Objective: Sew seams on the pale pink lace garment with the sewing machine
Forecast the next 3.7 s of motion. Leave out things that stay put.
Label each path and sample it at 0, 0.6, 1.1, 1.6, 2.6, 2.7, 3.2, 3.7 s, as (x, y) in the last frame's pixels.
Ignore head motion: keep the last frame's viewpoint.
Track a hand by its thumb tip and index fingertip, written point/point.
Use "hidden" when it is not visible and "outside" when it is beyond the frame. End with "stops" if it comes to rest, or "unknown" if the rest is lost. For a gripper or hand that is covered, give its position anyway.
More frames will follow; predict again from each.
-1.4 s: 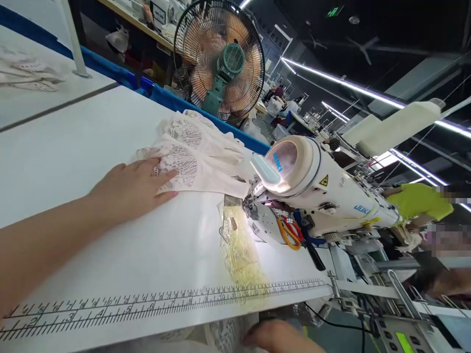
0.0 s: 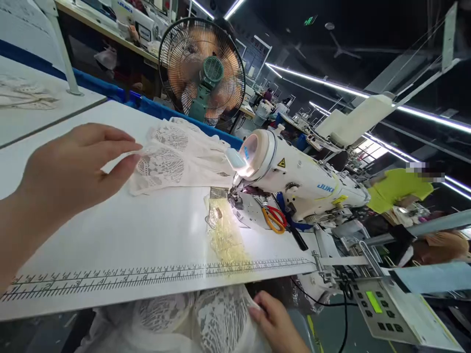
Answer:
pale pink lace bra: (199, 316) (196, 254) (139, 210) (153, 189) (166, 182) (166, 183) (161, 184) (162, 184)
right hand: (248, 309)/(251, 319) (249, 254)/(240, 236) (214, 210)/(210, 215) (233, 230)/(230, 230) (236, 237)/(231, 238) stops

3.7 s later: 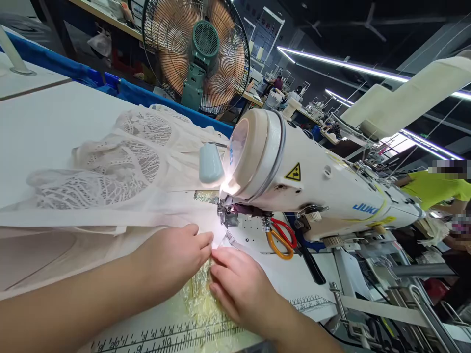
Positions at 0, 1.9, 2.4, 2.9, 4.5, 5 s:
pale pink lace bra: (92, 206) (77, 234) hidden hidden (119, 253) (94, 253)
right hand: (213, 286)/(207, 280) outside unknown

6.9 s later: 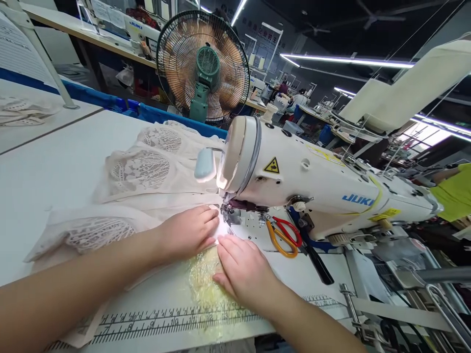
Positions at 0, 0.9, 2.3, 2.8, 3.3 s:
pale pink lace bra: (107, 237) (110, 230) hidden (153, 183) (153, 183)
right hand: (212, 274)/(215, 248) (212, 273)/(215, 247) (209, 282)/(215, 268) (222, 336)/(212, 313) (221, 331)/(224, 307)

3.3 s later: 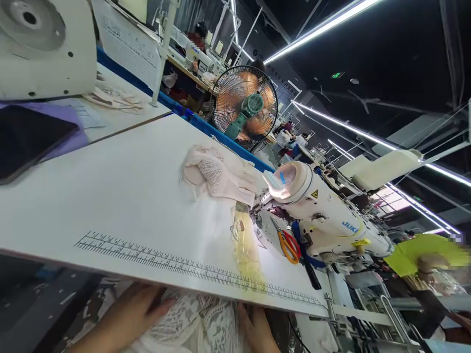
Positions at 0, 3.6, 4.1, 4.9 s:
pale pink lace bra: (195, 322) hidden (251, 270) (205, 199)

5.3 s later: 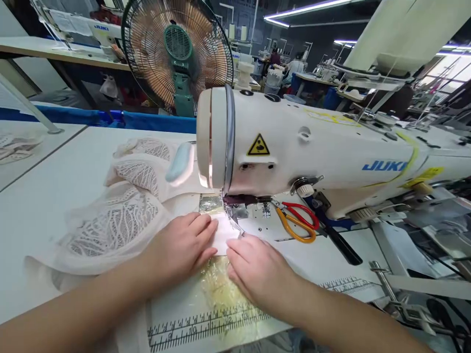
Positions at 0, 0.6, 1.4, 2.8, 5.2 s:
pale pink lace bra: (114, 232) (112, 226) (110, 228) (119, 221) (131, 273)
left hand: (212, 245)/(216, 229) (220, 228)/(219, 219) (218, 231)/(221, 219) (208, 239)/(222, 233) (207, 195)/(203, 201)
right hand: (229, 269)/(229, 263) (228, 282)/(228, 277) (227, 283)/(226, 277) (225, 278)/(218, 260) (200, 278)/(193, 256)

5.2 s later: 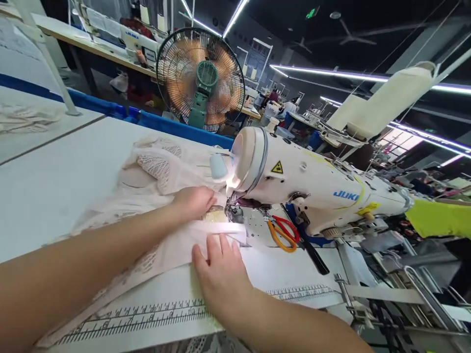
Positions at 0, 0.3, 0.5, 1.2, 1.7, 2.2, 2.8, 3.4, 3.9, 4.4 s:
pale pink lace bra: (140, 255) (142, 268) (141, 266) (145, 260) (149, 256) (149, 254) (152, 247) stops
left hand: (216, 198)/(209, 204) (216, 207)/(212, 217) (210, 257)/(223, 248) (215, 246)/(218, 231) (216, 248)/(219, 232) (222, 243)/(224, 224) (216, 243)/(225, 224) (207, 258)/(223, 233) (212, 251)/(224, 229) (210, 251)/(223, 229)
right hand: (201, 269)/(197, 249) (188, 288)/(188, 288) (188, 303)/(191, 296) (211, 304)/(212, 262) (211, 302)/(212, 261) (217, 285)/(219, 253) (223, 274)/(223, 250) (222, 278)/(225, 255) (225, 272)/(227, 250) (224, 274)/(226, 252)

